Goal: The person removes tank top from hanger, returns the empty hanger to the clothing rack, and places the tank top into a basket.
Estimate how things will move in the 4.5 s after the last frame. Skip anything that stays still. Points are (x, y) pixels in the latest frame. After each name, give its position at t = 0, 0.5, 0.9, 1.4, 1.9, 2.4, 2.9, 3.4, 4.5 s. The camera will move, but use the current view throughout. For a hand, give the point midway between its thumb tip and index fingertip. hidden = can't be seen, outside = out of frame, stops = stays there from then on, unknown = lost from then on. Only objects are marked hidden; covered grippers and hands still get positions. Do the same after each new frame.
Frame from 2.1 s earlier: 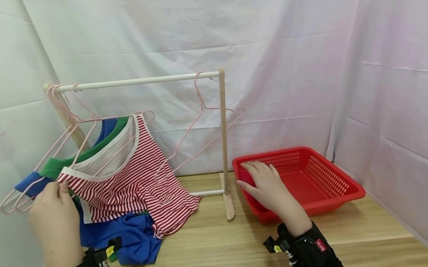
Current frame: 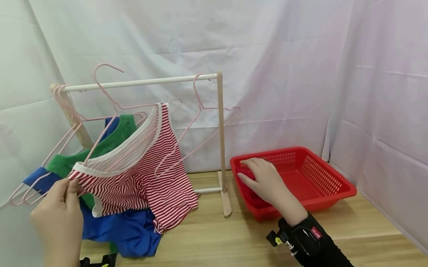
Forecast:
red and white striped tank top: (144, 174) (150, 182) (154, 189) (156, 194) (158, 196) (161, 200) (165, 206) stops
pink wire hanger: (118, 123) (134, 136) (140, 147) (147, 158) (159, 169) (162, 177) (168, 183) (173, 184) (175, 185)
left hand: (72, 182) (88, 185) (98, 192) (104, 199) (112, 208) (112, 219) (117, 225) (115, 220) (103, 220)
right hand: (240, 170) (235, 175) (232, 177) (231, 178) (228, 180) (221, 177) (214, 184) (217, 189) (222, 188)

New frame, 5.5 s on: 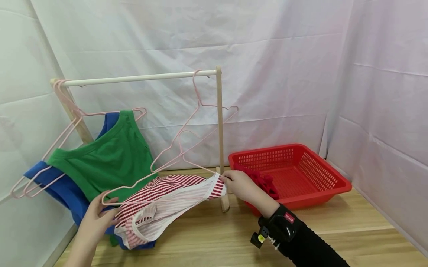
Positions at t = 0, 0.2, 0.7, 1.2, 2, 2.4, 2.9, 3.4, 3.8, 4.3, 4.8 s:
red and white striped tank top: (163, 203) (163, 209) (162, 210) (166, 208) (170, 209) (176, 211) stops
pink wire hanger: (177, 172) (174, 178) (173, 180) (162, 184) (142, 172) (140, 162) (150, 145) (163, 126) (168, 115) (177, 120) (179, 123)
left hand: (112, 199) (118, 198) (122, 207) (108, 212) (89, 208) (88, 198) (98, 182) (112, 161) (120, 150) (129, 150) (133, 154)
right hand: (220, 182) (219, 183) (218, 182) (225, 177) (229, 177) (226, 180) (226, 187) stops

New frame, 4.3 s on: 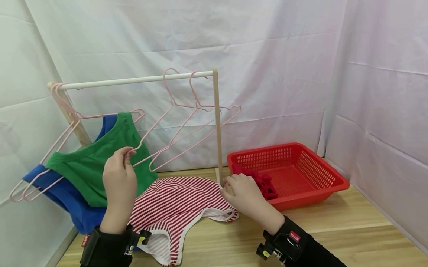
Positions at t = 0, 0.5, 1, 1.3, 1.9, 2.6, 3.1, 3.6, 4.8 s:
red and white striped tank top: (172, 211) (172, 211) (172, 211) (172, 211) (172, 211) (180, 210) (178, 210) (188, 204) (194, 202)
left hand: (127, 152) (132, 156) (139, 161) (159, 176) (179, 204) (155, 200) (147, 196) (172, 183) (185, 227)

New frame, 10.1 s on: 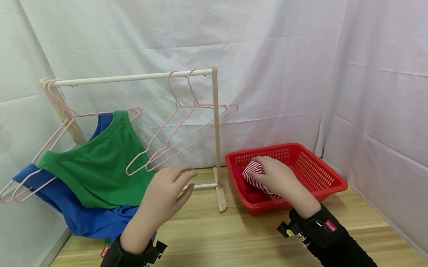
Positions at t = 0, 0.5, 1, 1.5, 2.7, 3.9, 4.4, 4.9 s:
green tank top: (105, 162) (105, 162) (105, 162) (105, 162) (109, 164) (125, 166) (144, 164) (146, 163)
pink wire hanger: (69, 128) (69, 128) (69, 128) (69, 128) (74, 129) (118, 125) (142, 124) (139, 122)
left hand: (193, 180) (141, 159) (99, 163) (74, 170) (31, 181) (77, 171) (100, 167) (103, 165)
right hand: (251, 167) (244, 163) (246, 164) (243, 169) (241, 173) (237, 175) unknown

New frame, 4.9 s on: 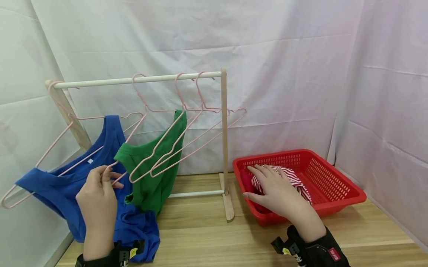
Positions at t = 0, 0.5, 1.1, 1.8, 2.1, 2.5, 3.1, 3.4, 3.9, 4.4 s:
green tank top: (151, 168) (151, 163) (139, 167) (151, 173) (154, 180) (156, 184) (158, 192) (157, 196) (160, 203) (172, 209)
pink wire hanger: (145, 124) (141, 118) (124, 119) (144, 132) (147, 138) (149, 146) (155, 159) (154, 163) (161, 172) (176, 181)
left hand: (107, 168) (101, 168) (67, 174) (83, 176) (90, 176) (94, 182) (99, 192) (99, 198) (103, 210) (116, 216)

